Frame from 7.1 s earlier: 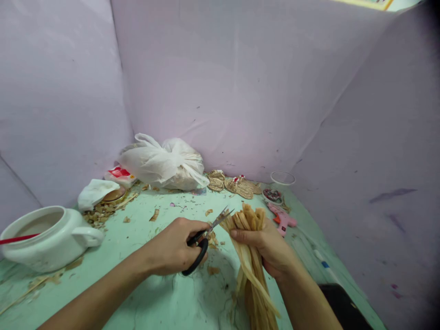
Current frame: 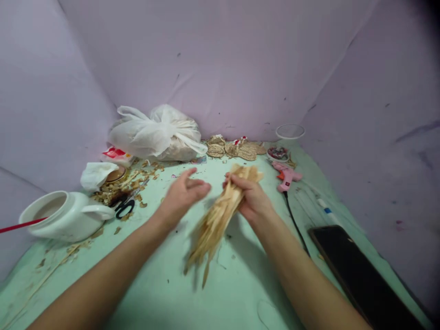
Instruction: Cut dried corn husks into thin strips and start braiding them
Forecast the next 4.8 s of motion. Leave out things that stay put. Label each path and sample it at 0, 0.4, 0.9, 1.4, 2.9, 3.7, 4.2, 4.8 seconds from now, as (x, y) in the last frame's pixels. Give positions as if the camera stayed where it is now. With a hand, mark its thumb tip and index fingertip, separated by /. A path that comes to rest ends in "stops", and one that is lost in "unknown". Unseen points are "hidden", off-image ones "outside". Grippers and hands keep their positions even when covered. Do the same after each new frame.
bundle of dried corn husks: hidden (199, 218) (190, 211) (192, 212) (195, 216) stops
left hand: (204, 184)/(197, 170) (213, 197)/(216, 196) (201, 195)/(203, 195) (205, 198)/(204, 198) (207, 199)/(206, 193) (210, 199)/(209, 193) (212, 199)/(211, 193) (208, 199)/(206, 194)

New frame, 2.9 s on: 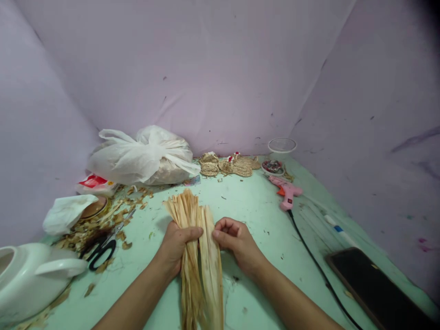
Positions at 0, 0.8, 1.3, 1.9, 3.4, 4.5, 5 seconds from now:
bundle of dried corn husks: (192, 257) (193, 253) (194, 253) (194, 254) (193, 259) (196, 265) (197, 268)
left hand: (204, 231)/(203, 222) (208, 232)/(206, 222) (211, 233)/(208, 222) (205, 232)/(203, 223) (204, 233)/(204, 224) (213, 241)/(209, 228) (214, 244)/(214, 232)
right hand: (211, 233)/(218, 235) (207, 234)/(211, 236) (208, 229)/(215, 235) (218, 216)/(217, 224) (219, 217)/(218, 219) (215, 244)/(220, 248) (214, 246)/(219, 249)

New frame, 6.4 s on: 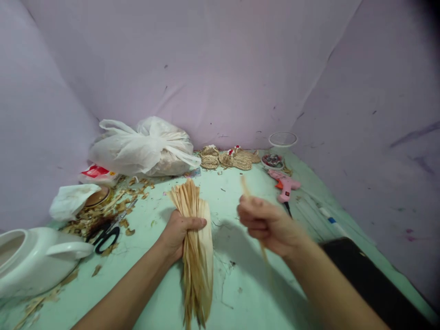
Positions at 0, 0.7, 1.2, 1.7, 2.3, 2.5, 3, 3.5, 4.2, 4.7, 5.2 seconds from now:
small bunch of thin husk strips: (257, 225) (227, 241) (236, 233) (302, 208) (232, 238) (232, 238) (232, 239) (231, 238) (269, 215) (232, 236) (238, 230)
left hand: (208, 223)/(203, 214) (215, 229)/(211, 216) (209, 224)/(205, 217) (210, 222)/(205, 215) (213, 225)/(208, 223) (211, 227)/(209, 221) (215, 230)/(216, 217) (213, 230)/(213, 222) (208, 221)/(203, 216) (210, 223)/(206, 218) (216, 227)/(216, 222)
right hand: (245, 204)/(251, 208) (211, 231)/(219, 234) (240, 213)/(238, 216) (301, 186)/(292, 191) (208, 227)/(218, 228) (211, 228)/(219, 230) (213, 228)/(220, 229) (221, 227)/(220, 227) (249, 202)/(252, 199) (212, 228)/(219, 228) (219, 212)/(225, 211)

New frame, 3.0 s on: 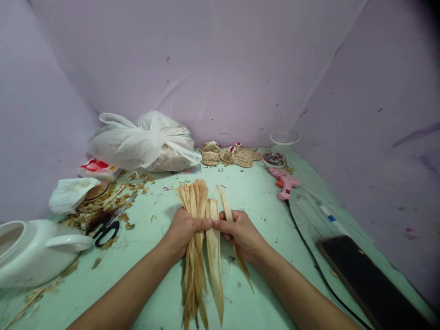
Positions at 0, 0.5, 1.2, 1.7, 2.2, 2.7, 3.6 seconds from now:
small bunch of thin husk strips: (232, 235) (231, 234) (270, 211) (232, 232) (238, 226) (239, 227) (235, 227)
left hand: (215, 225)/(216, 213) (214, 225)/(213, 218) (208, 216)/(203, 211) (210, 218)/(207, 213) (217, 222)/(216, 218) (211, 216)/(209, 206) (215, 222)/(215, 206)
right hand: (213, 224)/(221, 225) (221, 223)/(220, 223) (251, 198)/(253, 195) (212, 223)/(219, 224) (220, 208)/(225, 207) (221, 208)/(229, 213) (218, 211)/(226, 219)

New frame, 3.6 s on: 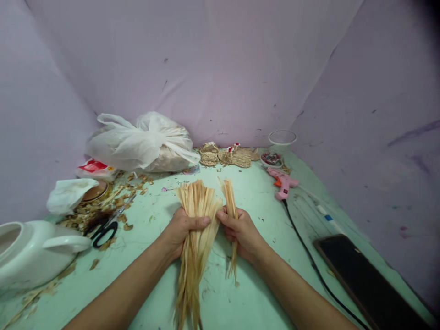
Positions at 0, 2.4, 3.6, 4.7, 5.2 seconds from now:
bundle of dried corn husks: (195, 246) (168, 231) (191, 245) stops
small bunch of thin husk strips: (233, 226) hidden (235, 233) stops
left hand: (213, 222)/(213, 206) (188, 208)/(185, 200) (211, 221)/(209, 210) (212, 221)/(216, 209) (209, 219)/(208, 211)

